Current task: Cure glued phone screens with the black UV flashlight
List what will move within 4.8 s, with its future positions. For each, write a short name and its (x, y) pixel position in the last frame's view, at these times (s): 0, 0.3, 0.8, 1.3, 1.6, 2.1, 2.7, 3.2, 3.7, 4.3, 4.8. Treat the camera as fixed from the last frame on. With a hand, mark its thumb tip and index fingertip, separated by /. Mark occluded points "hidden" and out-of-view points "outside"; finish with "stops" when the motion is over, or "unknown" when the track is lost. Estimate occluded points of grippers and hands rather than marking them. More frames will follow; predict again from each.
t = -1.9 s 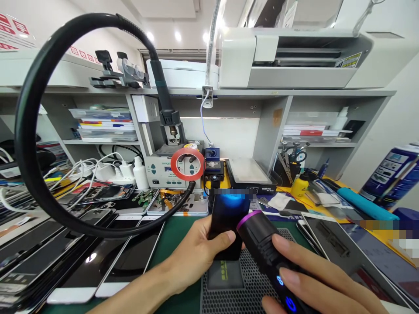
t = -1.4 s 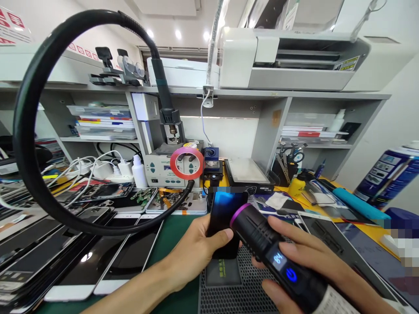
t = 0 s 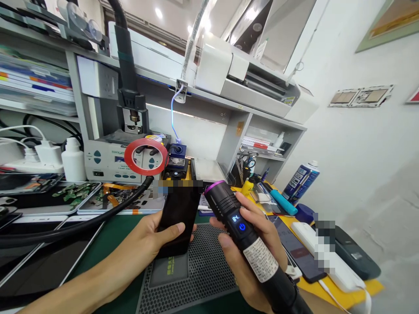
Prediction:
black UV flashlight: (251, 244) (253, 245) (252, 246) (251, 247) (248, 248) (244, 253) stops
right hand: (229, 240)/(241, 215) (229, 239)/(240, 214) (228, 238)/(240, 213) (228, 239)/(240, 217) (224, 240)/(237, 217) (222, 239)/(235, 223) (221, 238)/(236, 218) (222, 239)/(235, 220) (221, 238)/(234, 216) (221, 239)/(234, 217) (222, 239)/(234, 220)

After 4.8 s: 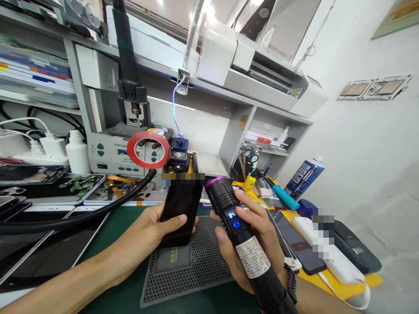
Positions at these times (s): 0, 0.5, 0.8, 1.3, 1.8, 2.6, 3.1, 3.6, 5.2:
black UV flashlight: (245, 243) (234, 248) (229, 261) (221, 270) (215, 289) (241, 252) (250, 278) (249, 279) (298, 195)
black phone screen: (181, 210) (163, 215) (176, 213) (164, 212) (135, 226) hidden hidden (118, 298) (214, 303)
left hand: (191, 211)/(195, 214) (189, 216)/(192, 215) (190, 218)/(195, 215) (178, 209)/(187, 206) (163, 184)/(193, 200) (181, 214)/(179, 209) (94, 305)/(73, 312) (132, 251)/(104, 235) unknown
right hand: (223, 231)/(235, 212) (223, 244)/(231, 229) (222, 258)/(225, 242) (214, 271)/(216, 252) (209, 285)/(206, 270) (218, 242)/(225, 221) (218, 254)/(227, 240) (224, 260)/(233, 247) (285, 181)/(304, 172)

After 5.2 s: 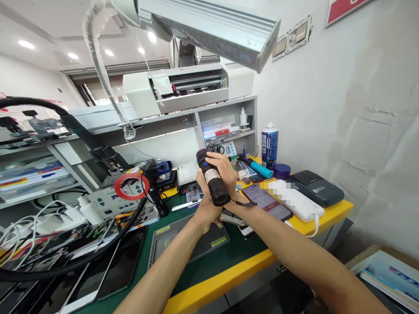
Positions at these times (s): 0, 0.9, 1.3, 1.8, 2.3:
black UV flashlight: (212, 177) (200, 204) (182, 239) (179, 231) (176, 236)
white-framed phone screen: hidden (160, 219) (166, 214) (168, 216) (166, 219)
right hand: (203, 171)/(206, 161) (182, 204)/(180, 196) (175, 235)/(166, 223) (174, 228)/(170, 217) (176, 237)/(171, 226)

